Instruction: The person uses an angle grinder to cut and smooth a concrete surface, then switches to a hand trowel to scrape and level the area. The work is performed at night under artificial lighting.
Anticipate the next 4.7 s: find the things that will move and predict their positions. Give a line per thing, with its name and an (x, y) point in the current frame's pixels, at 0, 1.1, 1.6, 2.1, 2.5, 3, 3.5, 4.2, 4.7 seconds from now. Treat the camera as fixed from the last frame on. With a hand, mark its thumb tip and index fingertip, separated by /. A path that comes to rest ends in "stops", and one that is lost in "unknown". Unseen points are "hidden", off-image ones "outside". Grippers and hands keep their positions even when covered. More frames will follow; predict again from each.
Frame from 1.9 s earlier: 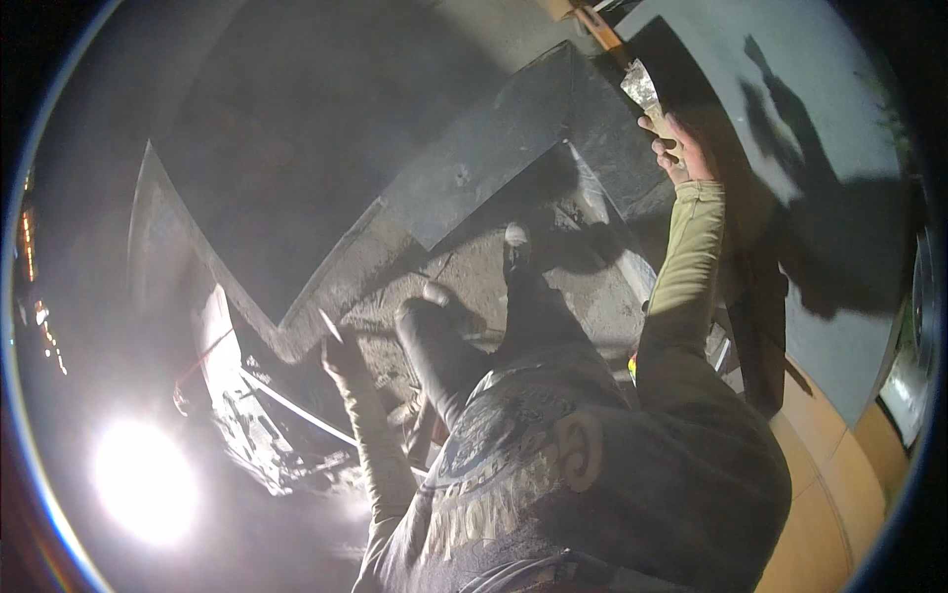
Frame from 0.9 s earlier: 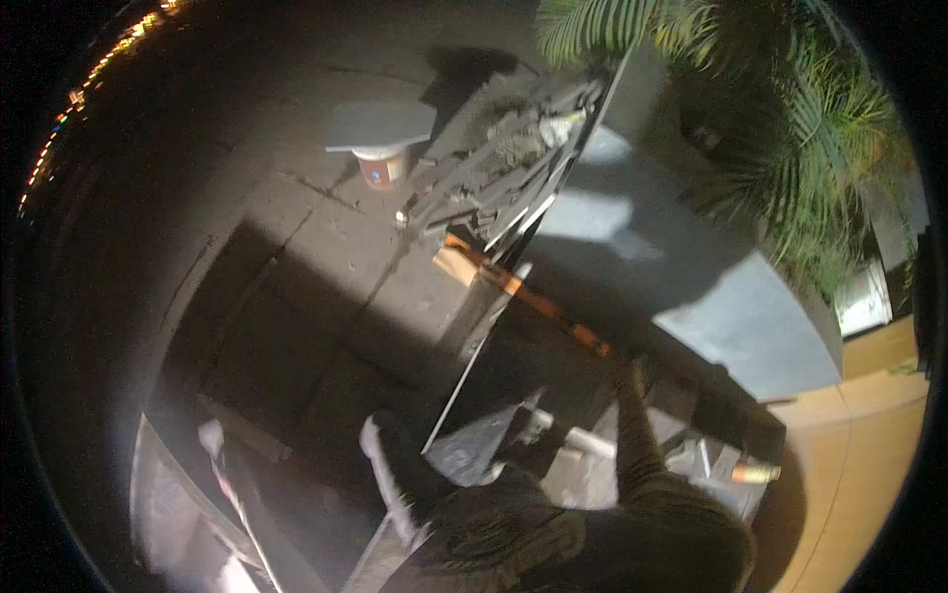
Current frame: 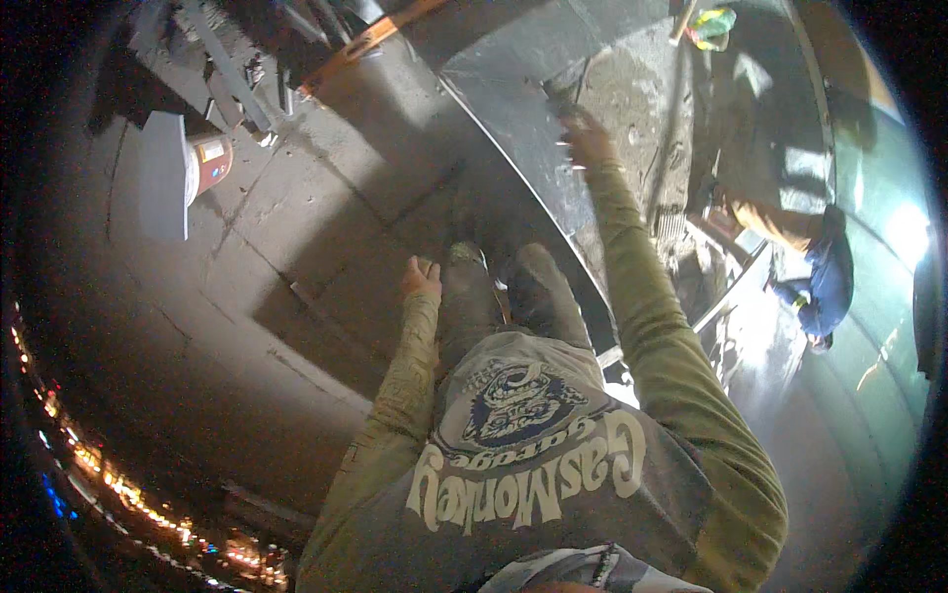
putty knife with wide dark blade: (564, 101) (537, 99) (526, 107) (529, 88) (529, 104) (535, 84) stops
left hand: (439, 263)/(412, 255) (413, 219)/(404, 207) (415, 222)/(406, 206) (419, 223)/(409, 208) (418, 223)/(409, 211) stops
right hand: (562, 130)/(561, 115) (531, 95)/(538, 94) (523, 101)/(531, 102) (529, 93)/(535, 96) (528, 96)/(535, 97) (532, 94)/(540, 93) (562, 80)/(567, 75) (540, 93)/(545, 88) (533, 92)/(542, 87)

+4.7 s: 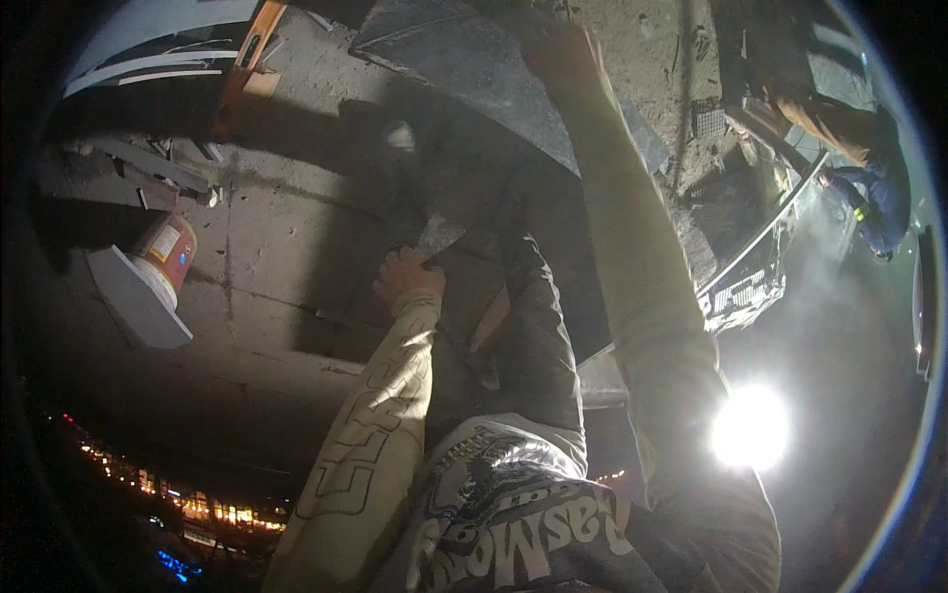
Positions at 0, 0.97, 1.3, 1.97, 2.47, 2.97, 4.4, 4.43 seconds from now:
putty knife with wide dark blade: (518, 21) (515, 16) (513, 14) (568, 2) (504, 47) (463, 39) (421, 59) (417, 63)
right hand: (520, 32)/(529, 16) (527, 22)/(526, 17) (530, 26)/(534, 11) (573, 10)/outside (519, 66)/(515, 53) (485, 58)/(483, 33) (400, 92)/(419, 78) (399, 89)/(416, 77)

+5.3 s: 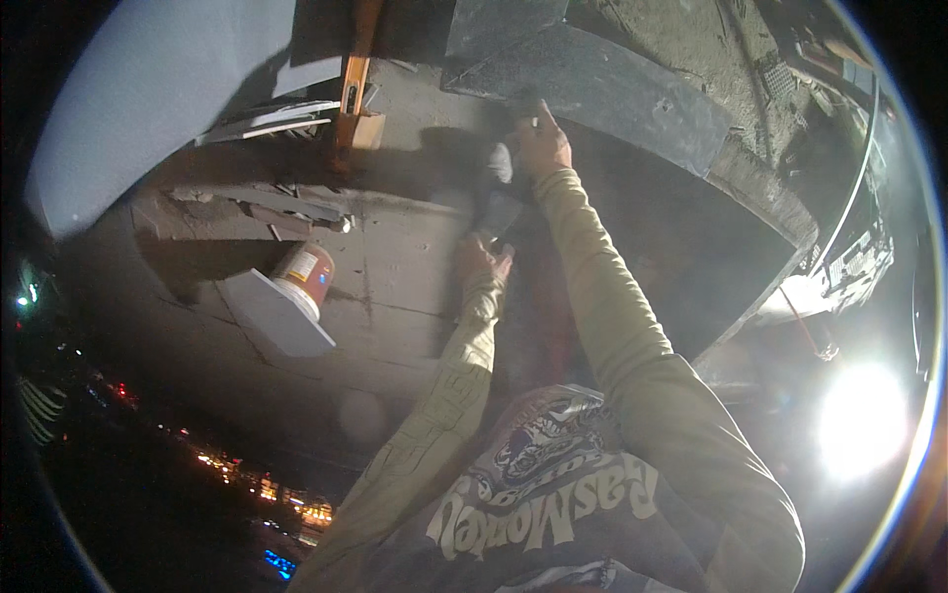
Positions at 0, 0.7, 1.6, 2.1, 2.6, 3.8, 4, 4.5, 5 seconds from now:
putty knife with wide dark blade: (527, 111) (484, 86) (494, 87) (496, 75) (491, 71) (554, 61) (570, 34) (545, 45) (519, 59)
putty knife with shiny blade and pale handle: (496, 221) (401, 220) stops
left hand: (505, 251)/(480, 243) (387, 243)/(376, 230) stops
right hand: (521, 122)/(534, 104) (489, 102)/(511, 81) (499, 100)/(518, 80) (503, 96)/(519, 81) (492, 88)/(513, 70) (563, 74)/(572, 55) (580, 52)/(591, 33) (604, 32)/(604, 21) (522, 80)/(525, 54)

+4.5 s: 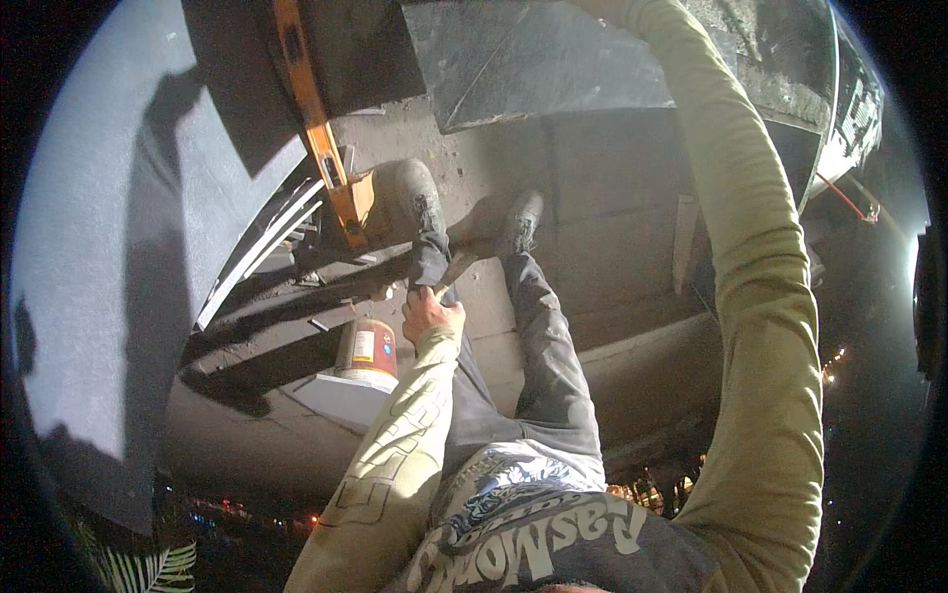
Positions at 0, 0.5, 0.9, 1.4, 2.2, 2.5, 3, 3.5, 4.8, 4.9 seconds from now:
putty knife with wide dark blade: (529, 33) (508, 60) (414, 197) (463, 122) (473, 127) (481, 137) (473, 137) (484, 137) (465, 128) (466, 129)
right hand: outside (524, 84)/(512, 51) (438, 217)/(414, 180) (477, 144)/(482, 109) (483, 149)/(484, 112) (484, 159)/(497, 121) (476, 164)/(483, 124) (478, 161)/(496, 123) (467, 148)/(475, 115) (467, 151)/(476, 118)

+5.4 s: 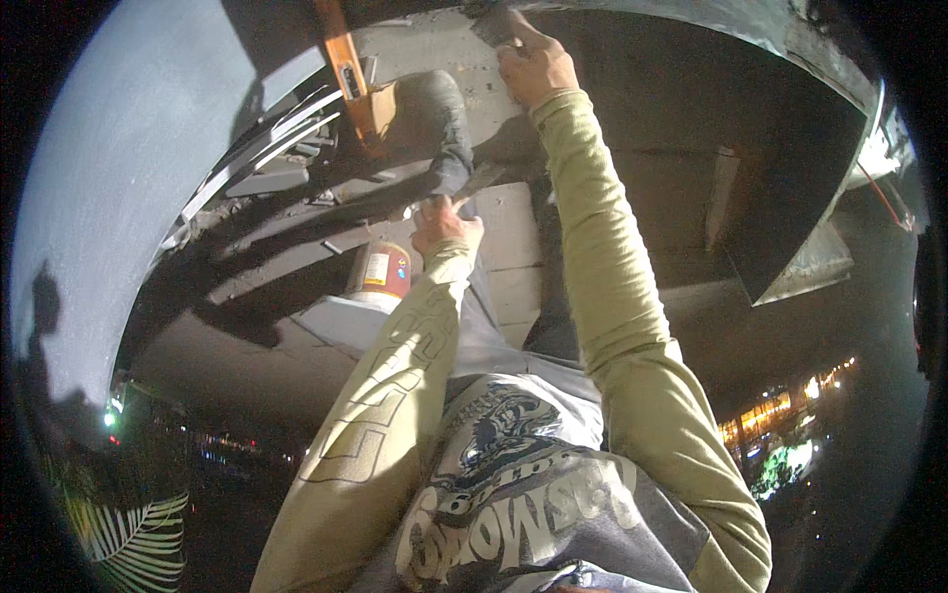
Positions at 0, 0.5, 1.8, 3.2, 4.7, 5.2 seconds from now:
putty knife with wide dark blade: (499, 30) (574, 28) (673, 63) (498, 12) (491, 15) (490, 14)
putty knife with shiny blade and pale handle: (474, 185) (476, 189) (502, 167) (423, 43) (419, 38) (413, 33)
left hand: (470, 221)/(446, 205) (467, 225)/(447, 211) (489, 201)/(469, 188) (464, 10)/(464, 16) (469, 5)/(454, 4) (467, 3)/(451, 7)
right hand: (504, 49)/(515, 17) (576, 42)/(594, 22) (676, 101)/(684, 72) (545, 1)/(500, 6) (532, 12)/(486, 8) (542, 12)/(488, 9)

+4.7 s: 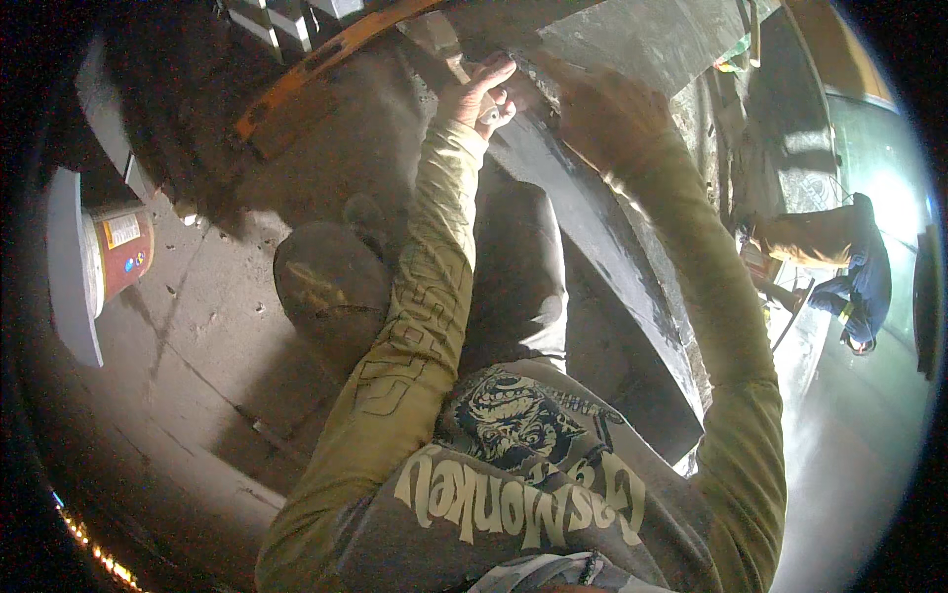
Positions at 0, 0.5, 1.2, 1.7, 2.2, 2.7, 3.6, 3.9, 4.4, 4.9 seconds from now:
putty knife with wide dark blade: (536, 67) (536, 66) (597, 118) (609, 145) (595, 129) (587, 119) (578, 97) (567, 92) (577, 96) (568, 93)
putty knife with shiny blade and pale handle: (440, 44) (440, 40) (443, 45) (441, 39) (449, 32) (443, 29) (447, 25) (452, 38) (446, 24) (440, 24)
left hand: (509, 69)/(495, 63) (506, 70)/(485, 66) (519, 81)/(487, 72) (516, 82)/(490, 65) (529, 86)/(492, 69) (529, 87)/(490, 71) (509, 79)/(486, 66) (498, 67)/(491, 65) (469, 55)/(488, 67) (456, 54)/(478, 59)
right hand: (570, 99)/(540, 61) (572, 113)/(539, 63) (624, 150)/(607, 119) (641, 183)/(620, 153) (630, 174)/(605, 134) (621, 156)/(594, 121) (612, 131)/(582, 95) (607, 128)/(580, 94) (619, 133)/(585, 99) (614, 127)/(577, 95)

